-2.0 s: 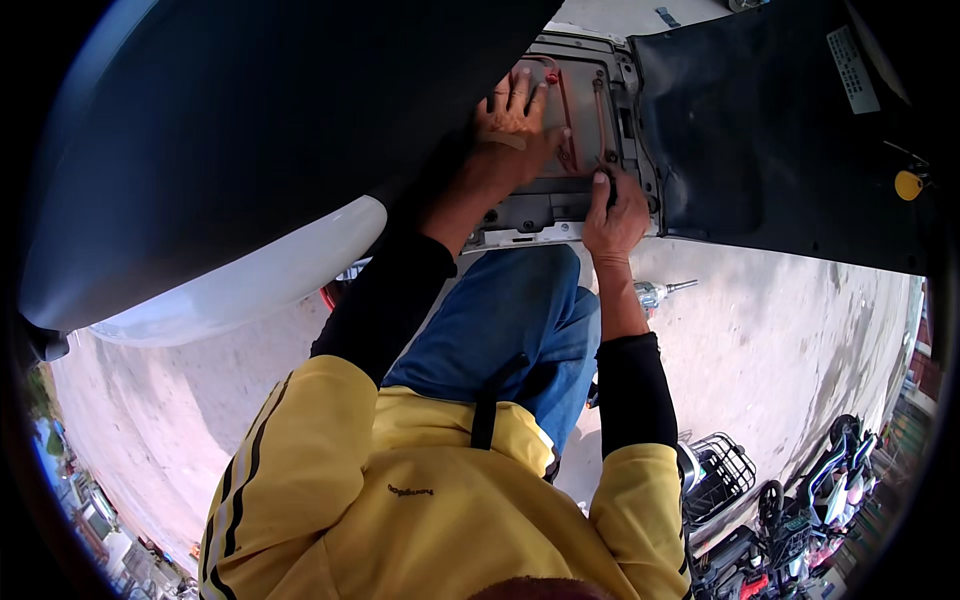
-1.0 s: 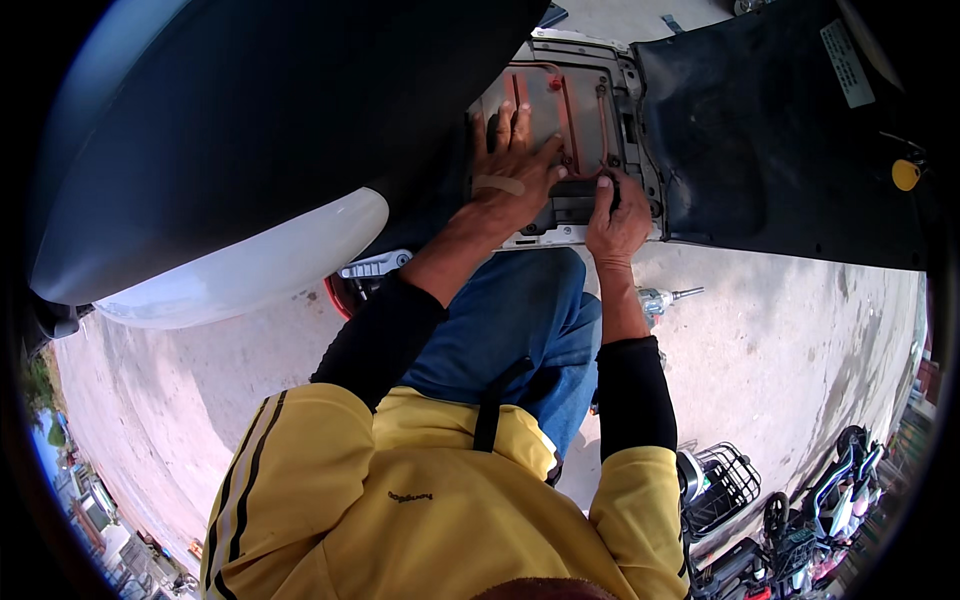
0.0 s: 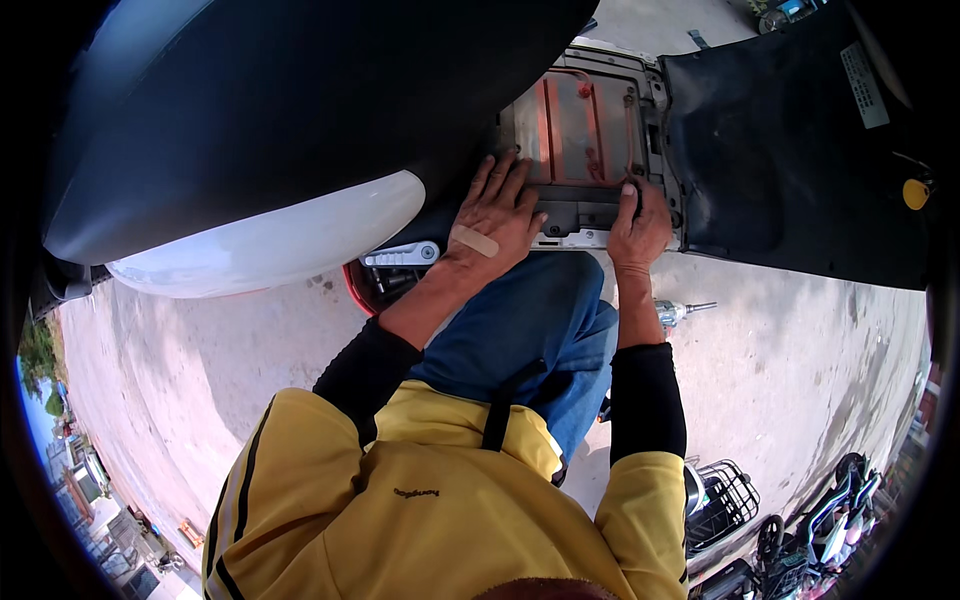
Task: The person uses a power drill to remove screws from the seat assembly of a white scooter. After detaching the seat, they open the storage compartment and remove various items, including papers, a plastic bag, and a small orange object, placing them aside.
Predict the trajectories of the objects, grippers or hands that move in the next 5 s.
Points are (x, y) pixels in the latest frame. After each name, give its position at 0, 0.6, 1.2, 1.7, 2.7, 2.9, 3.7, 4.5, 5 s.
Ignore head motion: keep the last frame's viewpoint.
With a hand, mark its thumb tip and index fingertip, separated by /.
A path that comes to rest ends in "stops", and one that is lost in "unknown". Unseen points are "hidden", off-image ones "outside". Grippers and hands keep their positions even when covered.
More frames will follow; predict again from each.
black and green cordless drill: hidden hidden hidden hidden (640, 319) (640, 319) (640, 319) (651, 347) (648, 348)
left hand: (538, 214)/(529, 192) (591, 137)/(588, 102) (600, 155)/(590, 102) (601, 170)/(591, 112) (589, 164)/(592, 109) (590, 171)/(591, 114) (590, 172)/(590, 114) (590, 172)/(586, 139) (577, 158)/(566, 147)
right hand: (630, 185)/(631, 176) (635, 185)/(634, 176) (643, 186)/(645, 179) (668, 204)/(671, 193) (641, 332)/(671, 332) (644, 334)/(666, 331) (630, 322)/(679, 332) (628, 359)/(642, 353) (641, 365)/(633, 343)

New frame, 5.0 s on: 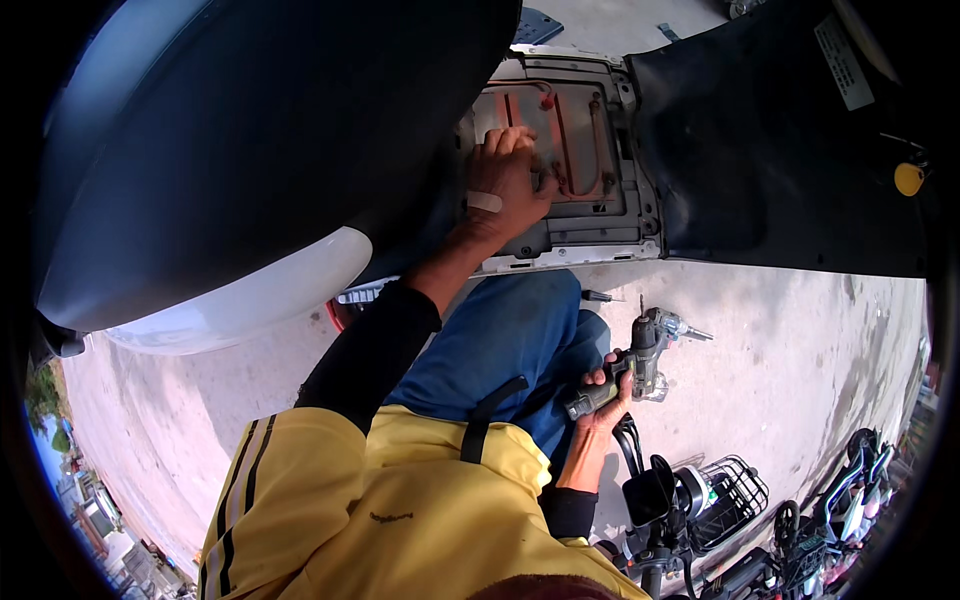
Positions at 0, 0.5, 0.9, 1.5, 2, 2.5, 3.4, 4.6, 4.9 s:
black and green cordless drill: (636, 357) (635, 356) (635, 354) (636, 351) (636, 355) (659, 301) (625, 169) (637, 169) (652, 208)
left hand: (545, 173)/(532, 162) (552, 195)/(527, 158) (553, 131)/(520, 95) (550, 225)/(528, 176) (543, 266)/(527, 239) (558, 215)/(549, 197) (557, 210)/(550, 191) (565, 189)/(564, 164) (577, 190)/(577, 175)
right hand: (631, 374)/(621, 352) (634, 367)/(620, 347) (636, 365)/(621, 349) (639, 364)/(624, 348) (640, 367)/(625, 346) (643, 297)/(640, 296) (616, 210)/(638, 196) (623, 212)/(637, 195) (629, 244)/(649, 225)

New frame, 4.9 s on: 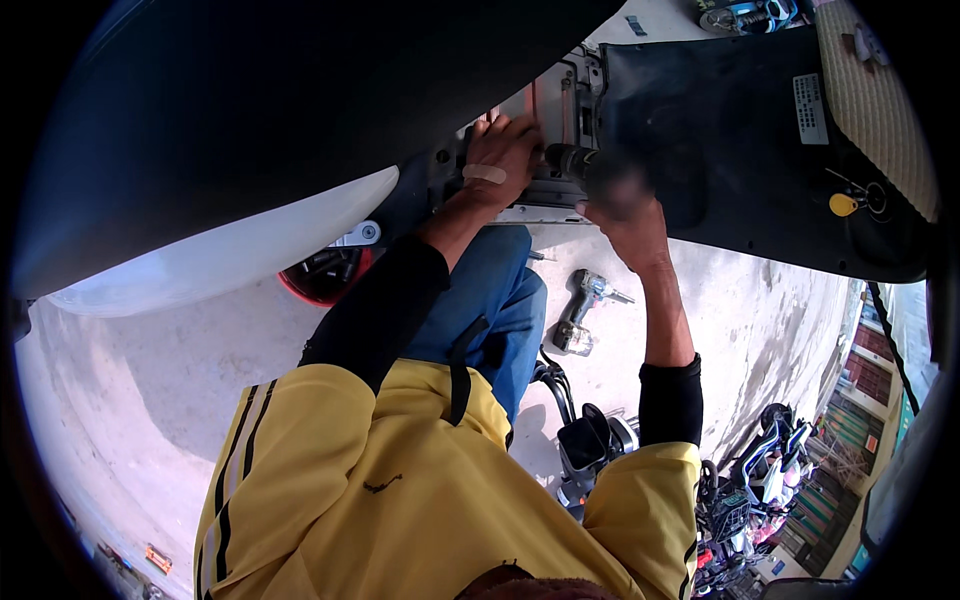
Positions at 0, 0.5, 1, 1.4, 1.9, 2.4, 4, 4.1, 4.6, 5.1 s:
black and green cordless drill: (609, 180) (610, 188) (604, 204) (611, 165) (622, 166) (592, 234) (583, 363) (586, 366) (626, 253) (623, 209)
left hand: (537, 154)/(539, 141) (532, 147)/(535, 139) (529, 145)/(535, 140) (533, 144)/(539, 134) (533, 151)/(540, 143) (542, 155)/(543, 146) (623, 184)/(626, 181) (624, 184)/(629, 177) (529, 163)/(539, 132) (538, 173)/(558, 146)
right hand: (584, 209)/(601, 195) (584, 205)/(590, 206) (593, 203)/(581, 212) (587, 193)/(590, 200) (602, 194)/(612, 199) (594, 225)/(567, 230) (564, 367)/(564, 362) (568, 369)/(568, 364) (596, 260)/(598, 257) (595, 218)/(592, 225)

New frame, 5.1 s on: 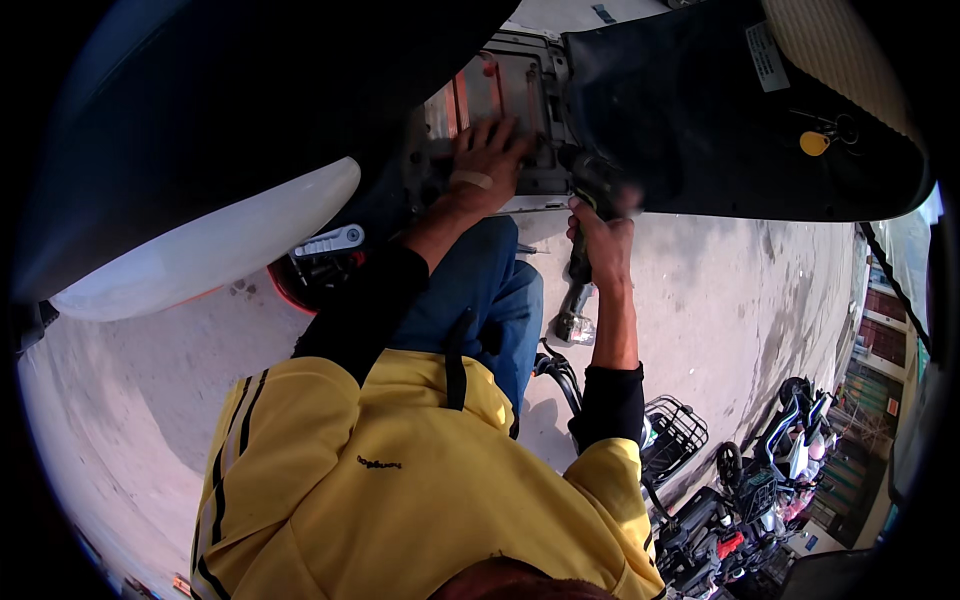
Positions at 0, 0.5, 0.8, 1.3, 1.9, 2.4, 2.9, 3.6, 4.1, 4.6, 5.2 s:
black and green cordless drill: (602, 189) (602, 174) (601, 170) (604, 169) (605, 129) (606, 129) (609, 180) (615, 283) (594, 345) (634, 181) (584, 96)
left hand: (516, 165)/(531, 137) (519, 158)/(541, 129) (518, 155)/(540, 129) (523, 158)/(541, 129) (529, 161)/(542, 129) (542, 148)/(539, 129) (543, 149)/(544, 136) (562, 153)/(565, 146) (596, 171)/(604, 162) (525, 114)/(524, 84) (535, 118)/(534, 87)
right hand: (575, 202)/(574, 209) (576, 191)/(582, 209) (577, 189)/(583, 207) (582, 191)/(589, 204) (595, 161)/(609, 166) (598, 166)/(609, 172) (580, 194)/(587, 201) (591, 278)/(593, 276) (575, 343)/(577, 341) (597, 185)/(600, 186) (560, 117)/(566, 129)

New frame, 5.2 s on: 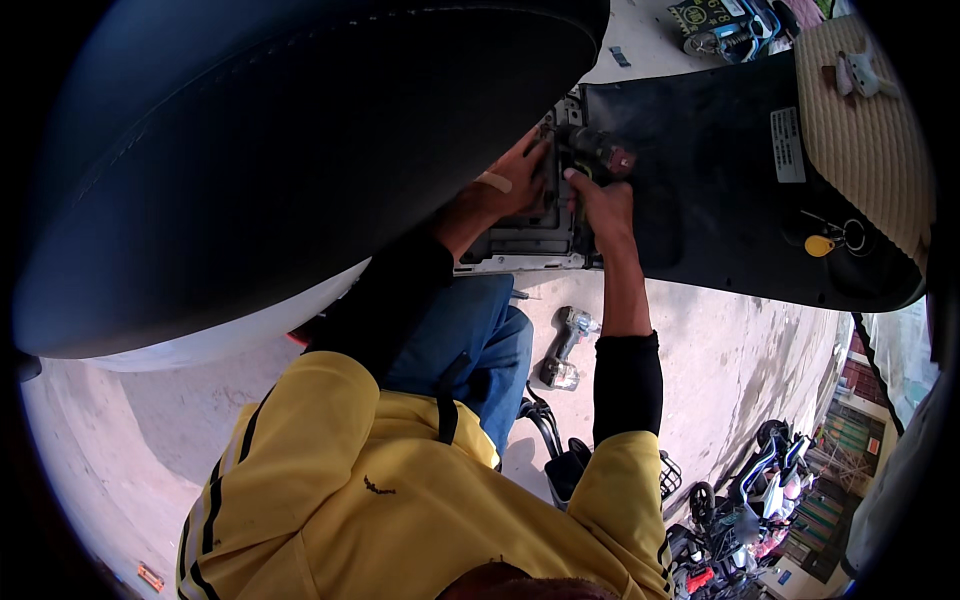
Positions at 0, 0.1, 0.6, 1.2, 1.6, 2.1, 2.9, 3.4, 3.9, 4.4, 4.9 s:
black and green cordless drill: (595, 156) (598, 156) (601, 112) (604, 115) (602, 126) (595, 148) (600, 332) (593, 359) (598, 364) (597, 377) (601, 256)
left hand: (543, 174)/(546, 140) (542, 174)/(546, 140) (545, 173)/(550, 141) (545, 154)/(542, 128) (549, 137)/(551, 121) (545, 134)/(548, 123) (586, 213)/(587, 208) (600, 274)/(594, 275) (600, 261)/(598, 260) (595, 241)/(608, 230) (509, 151)/(513, 125)
right hand: (569, 176)/(574, 187) (570, 174)/(575, 186) (595, 146)/(604, 146) (593, 150)/(605, 157) (587, 158)/(599, 165) (575, 180)/(596, 182) (582, 329)/(569, 318) (590, 357)/(572, 347) (587, 361)/(574, 354) (580, 373)/(572, 366) (575, 268)/(580, 265)

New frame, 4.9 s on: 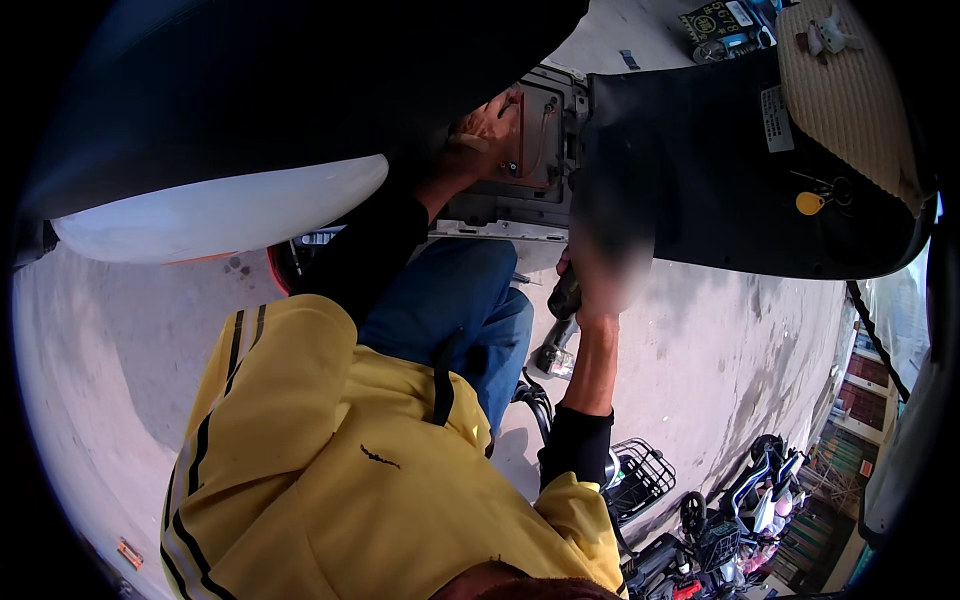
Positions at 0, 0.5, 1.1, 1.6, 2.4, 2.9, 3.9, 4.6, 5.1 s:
black and green cordless drill: (603, 225) (575, 121) (576, 93) (577, 88) (579, 91) (584, 96) (522, 162) (560, 336) (544, 311)
left hand: (519, 130)/(524, 106) (515, 121)/(516, 114) (514, 127)/(514, 122) (516, 127)/(515, 122) (520, 123)/(514, 113) (524, 118)/(521, 112) (506, 128)/(505, 121) (506, 102)/(505, 98) (501, 106)/(497, 98)
right hand: (578, 234)/(583, 234) (546, 148)/(554, 146) (558, 122)/(563, 112) (560, 115)/(567, 117) (573, 123)/(574, 114) (575, 113)/(584, 101) (528, 178)/(548, 168) (538, 325)/(570, 323) (531, 326)/(556, 324)

